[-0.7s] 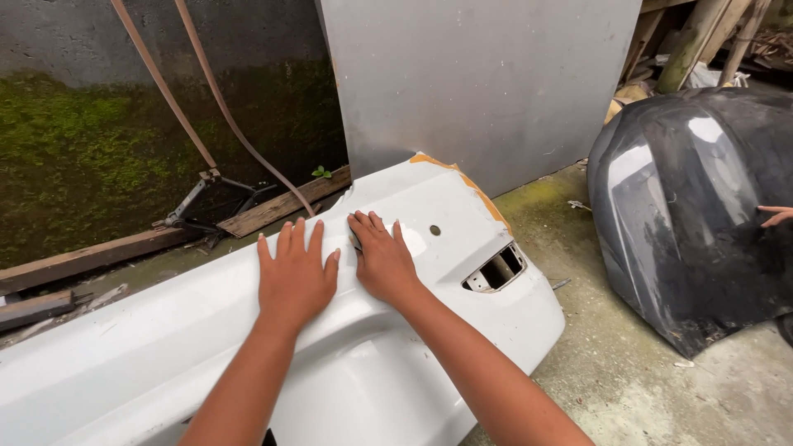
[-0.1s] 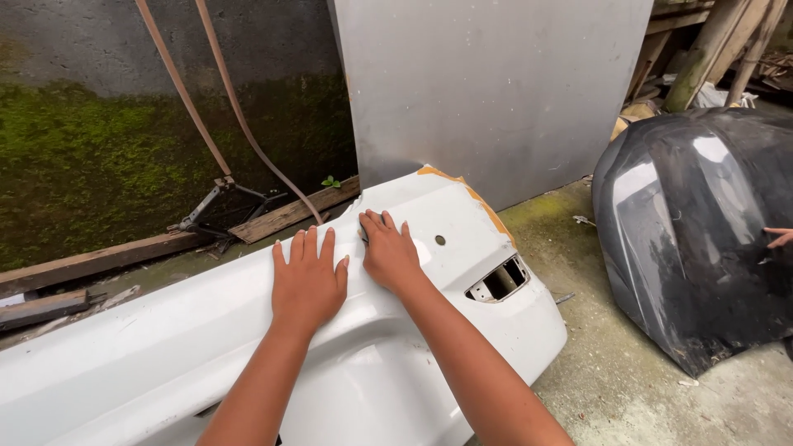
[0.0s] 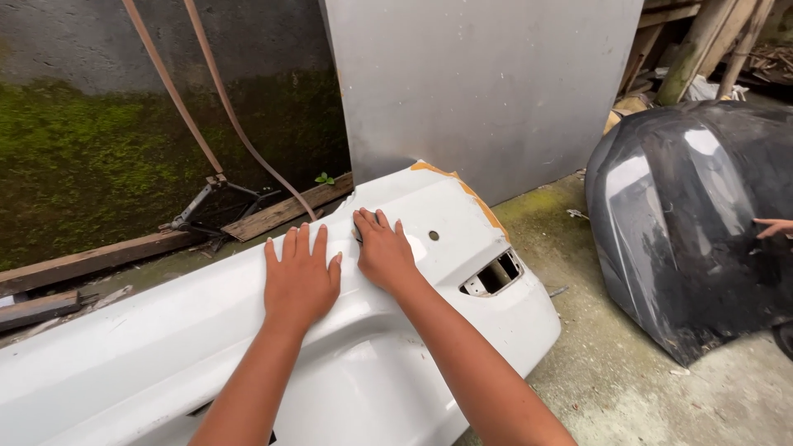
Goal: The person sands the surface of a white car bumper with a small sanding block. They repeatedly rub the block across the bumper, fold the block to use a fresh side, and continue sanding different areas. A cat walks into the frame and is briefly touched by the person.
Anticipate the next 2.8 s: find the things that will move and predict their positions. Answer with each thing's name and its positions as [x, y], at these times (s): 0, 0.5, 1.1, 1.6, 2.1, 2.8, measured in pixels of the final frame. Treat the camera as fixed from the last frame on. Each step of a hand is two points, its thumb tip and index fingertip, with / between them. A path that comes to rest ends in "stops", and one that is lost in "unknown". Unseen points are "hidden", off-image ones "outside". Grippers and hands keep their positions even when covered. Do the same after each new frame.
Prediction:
small dark sanding block: [358, 233] [363, 250] [362, 237] [358, 230] [354, 232] [362, 233]
right hand: [367, 244]/[356, 215] [374, 261]/[362, 232] [370, 247]/[358, 218] [365, 239]/[355, 214] [362, 243]/[351, 214] [354, 236]/[355, 210]

